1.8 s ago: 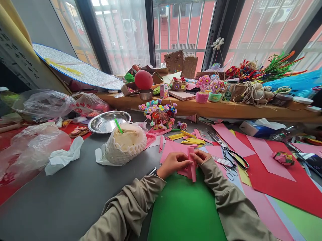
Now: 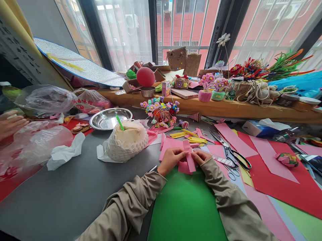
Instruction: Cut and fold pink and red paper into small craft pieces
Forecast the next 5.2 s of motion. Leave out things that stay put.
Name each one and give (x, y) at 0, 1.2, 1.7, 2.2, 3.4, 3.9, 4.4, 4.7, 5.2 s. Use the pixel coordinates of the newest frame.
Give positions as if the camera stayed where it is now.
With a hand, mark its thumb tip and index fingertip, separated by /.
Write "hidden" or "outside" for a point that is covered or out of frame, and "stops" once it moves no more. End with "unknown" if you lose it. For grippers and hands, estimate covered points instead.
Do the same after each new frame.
folded pink paper strip: (189, 157) (187, 154) (186, 154) (189, 161) (190, 169) (191, 168) (192, 166) (193, 164) (192, 159)
left hand: (189, 152)/(189, 156) (187, 149)/(186, 154) (185, 148)/(184, 151) (189, 151)/(188, 153) (191, 154)/(190, 156) stops

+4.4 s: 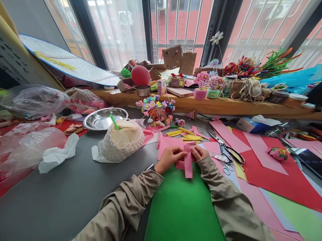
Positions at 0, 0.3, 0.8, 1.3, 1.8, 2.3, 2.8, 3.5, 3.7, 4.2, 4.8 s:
folded pink paper strip: (188, 163) (189, 161) (187, 156) (186, 151) (183, 148) (182, 147) (182, 153) (185, 158) (181, 164) (185, 156) (185, 152)
left hand: (187, 153)/(187, 156) (188, 154)/(186, 156) (187, 153)/(186, 154) (186, 151)/(184, 152) (185, 150)/(184, 152) (180, 145)/(177, 143) (181, 148)/(182, 148) (187, 154)/(185, 158) (187, 156)/(186, 158) (186, 152)/(186, 156) (183, 149)/(183, 152)

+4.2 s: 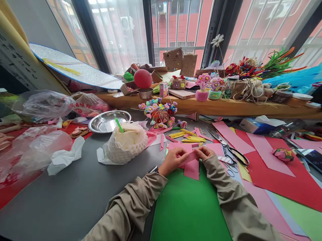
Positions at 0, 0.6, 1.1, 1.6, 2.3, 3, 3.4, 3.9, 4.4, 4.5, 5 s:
folded pink paper strip: (188, 158) (188, 153) (188, 151) (188, 155) (188, 155) (188, 151) (190, 152) (189, 150) (189, 154) (189, 156) (191, 160)
left hand: (189, 154)/(190, 157) (186, 151)/(186, 154) (183, 147)/(183, 150) (187, 152)/(186, 154) (187, 152)/(186, 155) (180, 145)/(180, 150) (189, 156)/(189, 145) (189, 156)/(188, 148) (187, 152)/(189, 147) (188, 153)/(190, 149) (188, 157)/(190, 153)
right hand: (194, 149)/(196, 153) (194, 149)/(195, 151) (196, 147)/(198, 149) (193, 151)/(194, 152) (192, 152)/(194, 154) (197, 147)/(197, 148) (196, 148)/(196, 150) (193, 152)/(193, 148) (195, 149)/(194, 149) (194, 149)/(194, 149) (193, 150)/(192, 145)

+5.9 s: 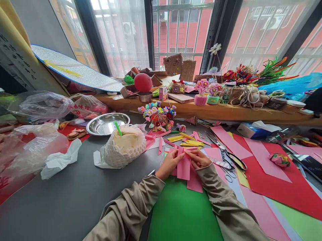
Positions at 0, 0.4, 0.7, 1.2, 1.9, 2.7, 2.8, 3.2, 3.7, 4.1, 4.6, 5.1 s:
folded pink paper strip: (184, 165) (182, 164) (181, 163) (182, 167) (183, 170) (183, 172) (183, 171) (182, 170) (181, 168) (181, 168) (186, 154) (185, 146)
left hand: (186, 154)/(186, 153) (185, 154)/(185, 153) (184, 153)/(185, 153) (186, 156)/(182, 150) (189, 160)/(186, 153) (190, 162)/(186, 154) (189, 162)/(186, 153) (189, 160)/(185, 152) (187, 158)/(183, 151) (188, 160)/(184, 151) (182, 149)/(181, 145) (187, 155)/(185, 157)
right hand: (192, 158)/(184, 151) (192, 159)/(184, 151) (190, 161)/(183, 151) (194, 153)/(190, 150) (189, 155)/(189, 159) (189, 156)/(190, 159) (190, 155)/(190, 159) (188, 156)/(190, 162) (188, 156)/(190, 162) (189, 154)/(192, 164) (197, 149)/(198, 153) (192, 155)/(193, 157)

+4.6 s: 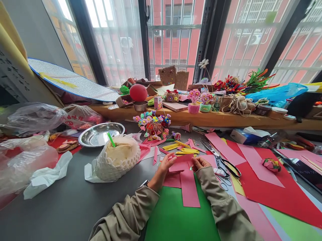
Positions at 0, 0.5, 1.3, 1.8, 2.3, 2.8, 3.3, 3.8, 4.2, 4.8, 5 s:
folded pink paper strip: (181, 163) (180, 155) (177, 155) (184, 155) (185, 154) (182, 156) (180, 157) (178, 156) stops
left hand: (177, 158)/(176, 154) (182, 164)/(181, 167) (180, 162)/(178, 164) (182, 165)/(178, 167) (185, 168)/(180, 170) (184, 167)/(180, 170) (184, 167)/(184, 167) (182, 166)/(184, 165) (182, 166)/(184, 165) (182, 167)/(183, 168) (182, 167)/(183, 169)
right hand: (191, 157)/(193, 161) (187, 164)/(189, 166) (185, 166)/(181, 163) (183, 166)/(183, 168) (183, 166)/(185, 164) (185, 164)/(185, 166) (184, 165)/(186, 170) (182, 168)/(184, 171) (181, 170)/(183, 174) stops

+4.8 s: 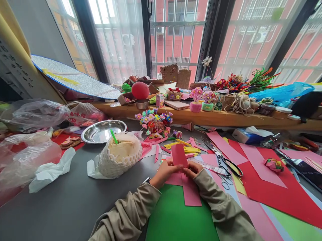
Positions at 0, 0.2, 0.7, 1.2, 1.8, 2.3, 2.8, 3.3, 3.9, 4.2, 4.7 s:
folded pink paper strip: (179, 157) (179, 156) (179, 158) (184, 169) (184, 177) (184, 175) (183, 175) (183, 175) (184, 179) (183, 178) (182, 176)
left hand: (184, 166)/(185, 167) (184, 165)/(184, 167) (184, 167)/(184, 167) (184, 166)/(184, 162) (183, 165)/(181, 172) (181, 161)/(177, 170) (180, 161)/(175, 169) (182, 163)/(181, 166) (185, 169)/(185, 173) stops
right hand: (183, 169)/(184, 172) (184, 166)/(184, 172) (186, 162)/(188, 169) (185, 166)/(183, 161) (185, 163)/(186, 160) (188, 163)/(184, 159) (188, 166)/(181, 160) (187, 166)/(181, 161) (186, 164)/(186, 167) stops

